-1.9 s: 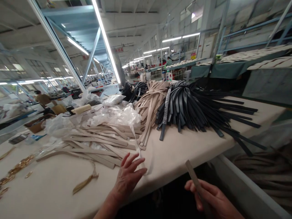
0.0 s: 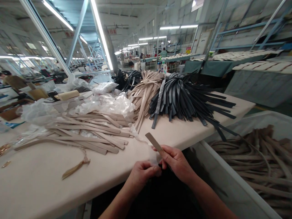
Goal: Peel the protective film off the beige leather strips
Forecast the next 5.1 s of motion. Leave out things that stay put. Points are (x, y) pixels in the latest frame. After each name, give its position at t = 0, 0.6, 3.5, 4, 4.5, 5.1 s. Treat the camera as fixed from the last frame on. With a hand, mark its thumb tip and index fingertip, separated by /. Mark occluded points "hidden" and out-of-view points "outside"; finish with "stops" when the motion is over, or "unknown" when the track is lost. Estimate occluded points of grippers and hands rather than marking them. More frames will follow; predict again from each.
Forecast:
beige leather strip: (155, 143) (172, 176) outside outside (220, 210) outside
clear plastic film sleeve: (154, 156) (153, 152) (197, 196) (191, 182) (184, 174) (188, 179)
left hand: (160, 167)/(160, 174) (154, 156)/(153, 160) outside (202, 190)/(205, 196) (189, 176)/(192, 179) (193, 180)/(196, 184)
right hand: (160, 150)/(153, 150) (178, 185)/(176, 191) outside outside/(234, 207) outside/(230, 203) outside

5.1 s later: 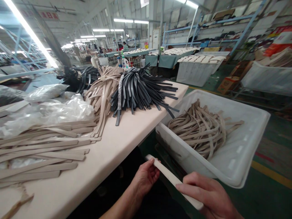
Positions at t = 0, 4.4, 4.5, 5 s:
right hand: (187, 198)/(176, 187) (99, 131)/(94, 128) (99, 131)/(94, 130) (100, 131)/(95, 132)

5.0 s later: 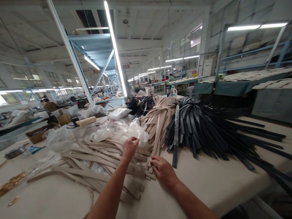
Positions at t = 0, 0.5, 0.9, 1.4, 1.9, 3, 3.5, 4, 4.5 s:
clear plastic film sleeve: (136, 137) (134, 180) (141, 189) (145, 197) (145, 192) (144, 173) (134, 165) (141, 167) (146, 175)
left hand: (138, 140)/(138, 142) (135, 196)/(133, 197) outside/(147, 215) outside outside (146, 155)/(144, 156) (134, 178)/(131, 180) (132, 196)/(142, 189) outside
right hand: (154, 167)/(149, 165) (147, 181)/(143, 187) (137, 186)/(138, 194) (143, 190)/(142, 195) outside (151, 206)/(155, 212) (153, 195)/(152, 194) (146, 183)/(143, 186) (143, 180)/(144, 183)

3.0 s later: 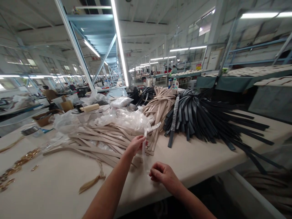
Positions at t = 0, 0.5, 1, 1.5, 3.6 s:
clear plastic film sleeve: (145, 149) (136, 143) (142, 144) (147, 150) hidden
left hand: (147, 136)/(145, 138) (136, 151)/(134, 154) (135, 163)/(143, 159) (145, 185)/(148, 180) unknown
right hand: (150, 170)/(152, 174) (152, 163)/(151, 164) (146, 154)/(143, 158) (144, 153)/(145, 156) (163, 145)/(157, 143)

